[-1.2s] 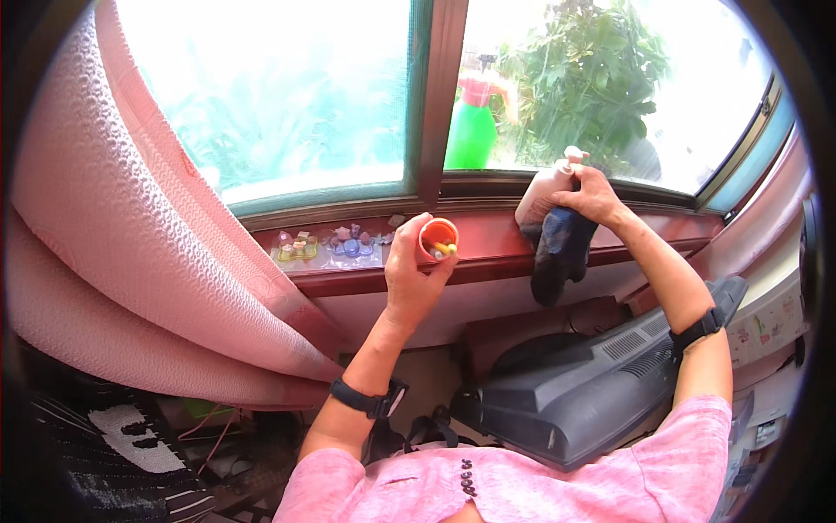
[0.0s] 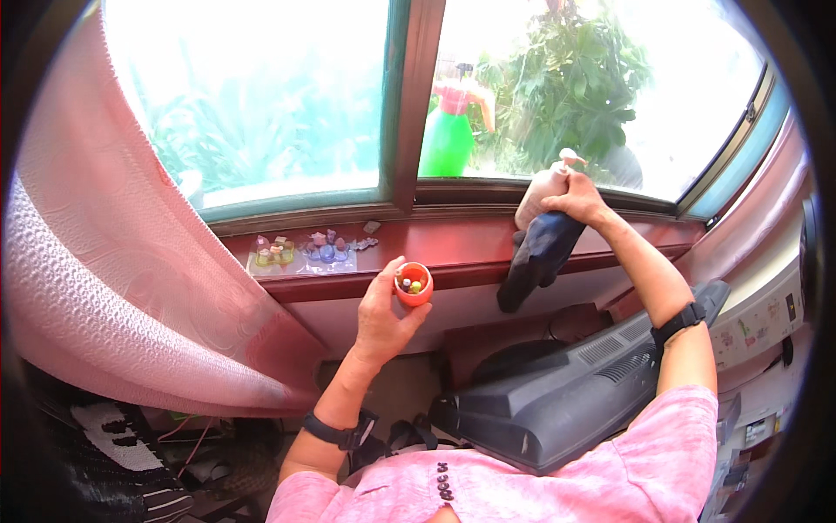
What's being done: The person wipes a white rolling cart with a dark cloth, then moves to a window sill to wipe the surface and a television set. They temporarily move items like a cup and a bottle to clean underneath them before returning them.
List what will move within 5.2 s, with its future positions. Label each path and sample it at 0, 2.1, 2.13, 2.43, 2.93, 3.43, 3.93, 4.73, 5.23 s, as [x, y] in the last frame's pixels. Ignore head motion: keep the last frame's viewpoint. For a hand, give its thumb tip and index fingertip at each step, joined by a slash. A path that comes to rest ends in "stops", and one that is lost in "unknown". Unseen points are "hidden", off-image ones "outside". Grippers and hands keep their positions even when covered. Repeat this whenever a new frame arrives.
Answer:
orange pen cup: [413, 285] [141, 338] [141, 338] [154, 339] [163, 325] [227, 333] [516, 222] [540, 214] [540, 214]
white pump bottle: [542, 195] [217, 252] [208, 252] [184, 217] [174, 218] [369, 184] [578, 194] [581, 209] [581, 209]
dark cloth: [539, 255] [270, 317] [250, 311] [215, 276] [215, 287] [409, 285] [579, 245] [601, 263] [532, 267]
pink lace curtain: [131, 275] [36, 314] [35, 314] [43, 320] [32, 239] [114, 226] stops
left hand: [425, 302]/[402, 262] [171, 336]/[136, 316] [171, 337]/[136, 317] [181, 338]/[148, 314] [191, 329]/[164, 302] [246, 352]/[236, 310] [521, 243]/[512, 206] [532, 243]/[519, 202] [497, 288]/[506, 276]
right hand: [545, 204]/[553, 184] [227, 250]/[248, 229] [209, 251]/[234, 231] [176, 226]/[203, 200] [176, 209]/[196, 207] [399, 183]/[398, 152] [582, 201]/[587, 189] [600, 232]/[599, 222] [542, 213]/[543, 203]

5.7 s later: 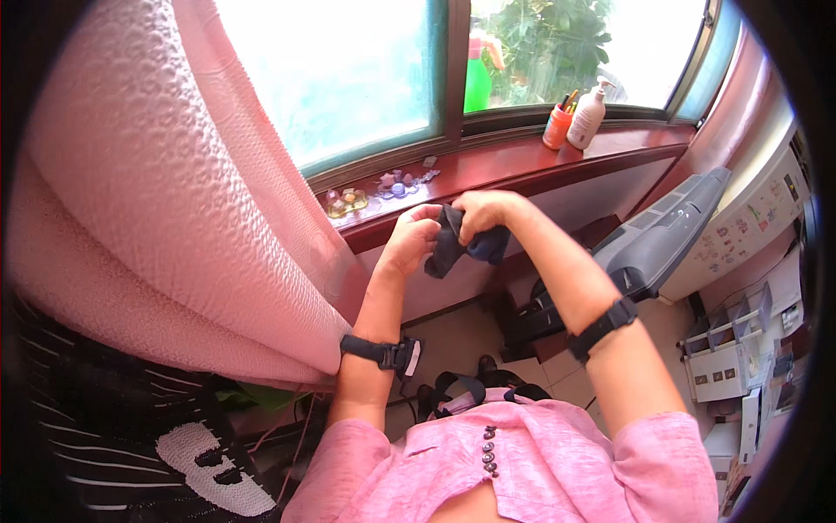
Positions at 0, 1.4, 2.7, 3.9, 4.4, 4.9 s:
dark cloth: [460, 243] [454, 316] [426, 163] [369, 162] [326, 186] [243, 231]
bowl of white powder: [223, 238] [223, 238] [223, 238] [219, 265] [223, 282] [204, 293]
clear tray of small colorful figurines: [379, 194] [454, 178] [511, 157] stops
pink lace curtain: [170, 209] [170, 209] [95, 309] [100, 362] stops
left hand: [438, 228]/[446, 212] [429, 204]/[403, 176] [237, 259]/[209, 260] [215, 290]/[221, 285] [219, 310]/[222, 299] [204, 324]/[207, 312]
right hand: [466, 246]/[460, 233] [438, 309]/[443, 297] [424, 163]/[441, 148] [378, 166]/[382, 156] [312, 193]/[310, 190] [233, 247]/[229, 240]

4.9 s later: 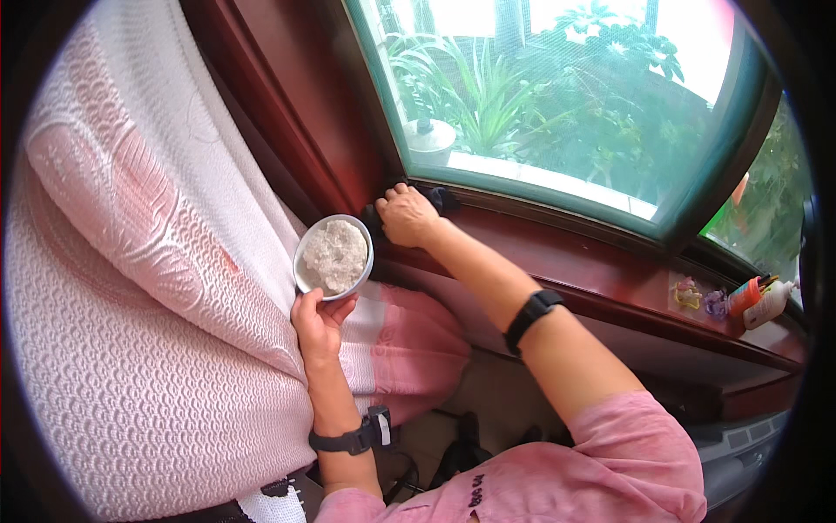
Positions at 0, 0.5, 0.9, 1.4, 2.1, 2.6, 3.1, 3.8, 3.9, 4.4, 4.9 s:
dark cloth: [410, 207] [385, 173] [338, 141] [422, 213] [566, 268] [571, 284] [536, 273] [590, 280] [555, 276] [518, 295] [503, 271]
bowl of white powder: [333, 256] [342, 264] [343, 270] [346, 273] [358, 263] [394, 224] stops
pink lace curtain: [163, 275] [163, 275] [163, 275] [163, 275] [163, 275] [163, 275] [163, 275] [224, 258] [221, 251] [199, 262] [219, 279]
left hand: [316, 289]/[327, 274] [326, 293]/[331, 277] [328, 301]/[333, 283] [326, 302]/[329, 284] [336, 285]/[343, 268] [385, 238]/[387, 230] [371, 236]/[371, 233] [427, 282]/[418, 274] [432, 284]/[417, 275] [410, 311]/[387, 300] [405, 325]/[378, 310]
right hand: [391, 218]/[390, 207] [373, 142]/[367, 123] [348, 166]/[343, 114] [396, 216]/[395, 199] [544, 266]/[551, 248] [566, 275]/[569, 256] [520, 290]/[518, 256] [570, 279]/[567, 261] [547, 280]/[540, 264] [534, 266]/[521, 257] [478, 286]/[469, 263]

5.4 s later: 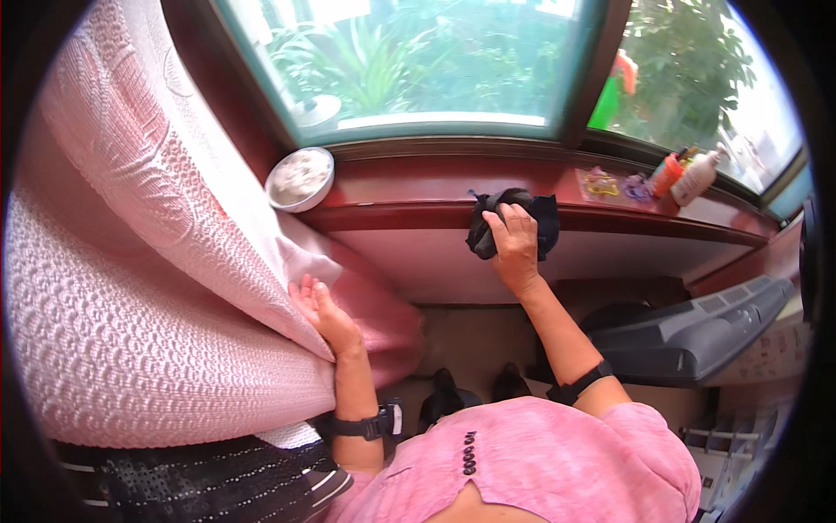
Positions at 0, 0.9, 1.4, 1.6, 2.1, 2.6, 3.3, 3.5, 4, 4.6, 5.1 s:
dark cloth: [512, 222] [351, 223] [336, 226] [347, 220] [466, 232] [549, 239] [497, 361] [497, 352] [534, 280] [503, 262] [464, 266]
clear tray of small colorful figurines: [617, 187] [617, 187] [617, 187] [617, 187] [617, 187] [617, 187] [616, 187] [610, 186] [535, 183] [468, 181] [416, 182]
pink lace curtain: [157, 261] [141, 291] [143, 287] [148, 290] [156, 242] [172, 195] [490, 73] stops
left hand: [315, 285]/[293, 281] [298, 306]/[283, 302] [295, 308]/[281, 303] [302, 301]/[283, 294] [298, 296]/[281, 295] [381, 253]/[352, 249] [580, 229]/[586, 195] [570, 229]/[572, 195] [487, 224]/[481, 193] [399, 228]/[400, 197] [385, 231]/[378, 196]
right hand: [498, 231]/[490, 212] [322, 246]/[322, 239] [304, 241]/[304, 235] [335, 238]/[335, 231] [473, 229]/[470, 218] [559, 243]/[561, 232] [499, 328]/[494, 317] [503, 333]/[497, 322] [540, 257]/[549, 254] [501, 245]/[507, 203] [460, 242]/[457, 200]

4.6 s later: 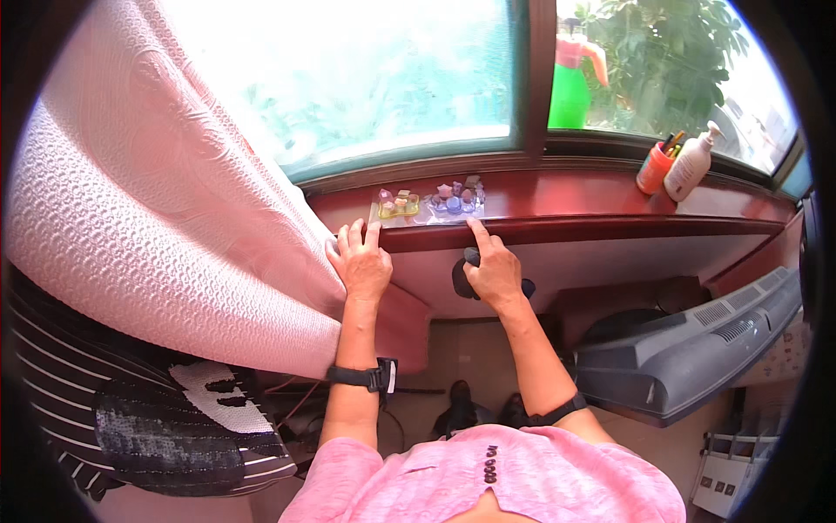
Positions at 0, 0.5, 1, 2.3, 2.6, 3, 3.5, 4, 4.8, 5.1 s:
orange pen cup: [654, 169] [654, 169] [654, 169] [654, 169] [654, 169] [654, 169] [654, 169] [654, 169] [641, 151] [648, 156]
white pump bottle: [690, 166] [690, 166] [690, 166] [690, 166] [691, 157] [680, 188] [453, 159] [433, 164] stops
dark cloth: [473, 277] [435, 283] [429, 287] hidden hidden [515, 355] [482, 329] [481, 327] [504, 354] [512, 364]
clear tray of small colorful figurines: [428, 203] [380, 208] [365, 210] [373, 206] stops
left hand: [376, 250]/[372, 222] [363, 254]/[352, 223] [346, 254]/[336, 230] [674, 209]/[668, 167] [697, 185]/[672, 136] [677, 223]/[660, 155] [474, 176]/[426, 146] [482, 202]/[444, 174] [653, 168]/[625, 145] [651, 179]/[630, 138]
right hand: [472, 261]/[474, 219] [430, 260]/[424, 220] [415, 259]/[407, 220] [476, 332]/[482, 322] [482, 344]/[489, 338] [520, 312]/[537, 297] [492, 302]/[496, 293] [489, 304]/[495, 296] [499, 332]/[500, 324] [508, 339]/[514, 333]

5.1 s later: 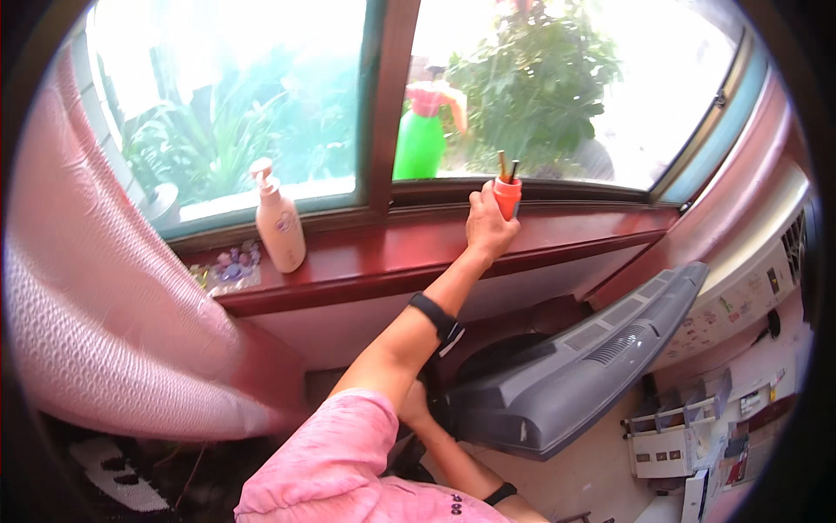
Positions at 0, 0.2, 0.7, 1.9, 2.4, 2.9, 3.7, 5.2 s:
orange pen cup: [507, 197] [414, 222] [353, 233] [327, 224] [320, 224] [313, 230] stops
dark cloth: [388, 412] [394, 417] [362, 308] [345, 300] [339, 305] [441, 243] [376, 231] [424, 262]
left hand: [510, 219]/[488, 181] [422, 240]/[394, 204] [326, 275]/[300, 253] [219, 298]/[196, 292] [279, 285]/[262, 269] [345, 298]/[341, 288] [371, 288]/[376, 267] [373, 285]/[373, 271]
right hand: [380, 389]/[385, 382] [382, 381]/[384, 375] [358, 274]/[381, 242] [323, 249]/[341, 228] [316, 253]/[337, 229] [487, 193]/[497, 193] [363, 235]/[353, 212] [414, 227]/[416, 223]

